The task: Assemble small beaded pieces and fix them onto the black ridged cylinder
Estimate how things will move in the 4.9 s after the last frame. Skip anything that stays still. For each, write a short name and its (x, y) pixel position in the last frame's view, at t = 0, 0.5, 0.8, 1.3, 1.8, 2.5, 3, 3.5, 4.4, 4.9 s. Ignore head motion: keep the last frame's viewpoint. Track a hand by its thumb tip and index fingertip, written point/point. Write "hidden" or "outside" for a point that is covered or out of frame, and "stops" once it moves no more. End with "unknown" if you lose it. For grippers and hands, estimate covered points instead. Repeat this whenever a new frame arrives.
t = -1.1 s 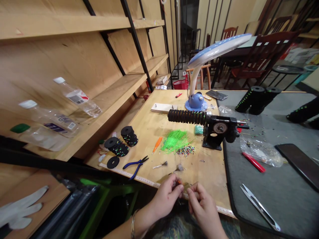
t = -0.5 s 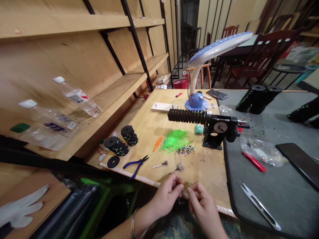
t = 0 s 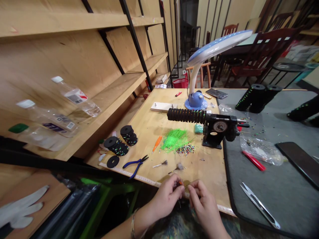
small gray-brown tufted bundle with thin stem: (185, 188) (185, 186) (185, 186) (188, 189) (185, 188) (189, 189) (179, 182) (180, 181) (181, 180) (162, 175)
left hand: (184, 187)/(182, 188) (184, 188)/(183, 191) (185, 187)/(183, 189) (187, 192)/(187, 194) (190, 190)/(187, 187) (187, 187)/(189, 188) (183, 175)/(181, 176) (177, 175)/(174, 174) (187, 180)/(187, 183) (170, 171)/(171, 173)
right hand: (188, 185)/(189, 193) (187, 185)/(186, 190) (188, 184)/(187, 189) (192, 179)/(192, 186) (194, 181)/(192, 188) (192, 183)/(190, 189) (188, 190)/(191, 200) (194, 184)/(195, 192) (190, 181)/(188, 173) (183, 185)/(187, 194)

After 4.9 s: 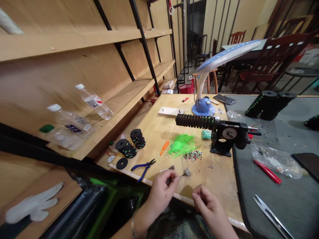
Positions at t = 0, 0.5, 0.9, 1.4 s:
small gray-brown tufted bundle with thin stem: (170, 180) (160, 168) (154, 161) (154, 161)
small gray tufted bundle with white stem: (171, 168) (171, 168) (171, 168) (187, 194)
left hand: (177, 176)/(178, 179) (160, 166)/(167, 160) (168, 172)/(174, 166) (192, 197)/(188, 197)
right hand: (191, 192)/(195, 202) (198, 190)/(197, 199) (199, 191)/(198, 199) (196, 195)/(196, 203)

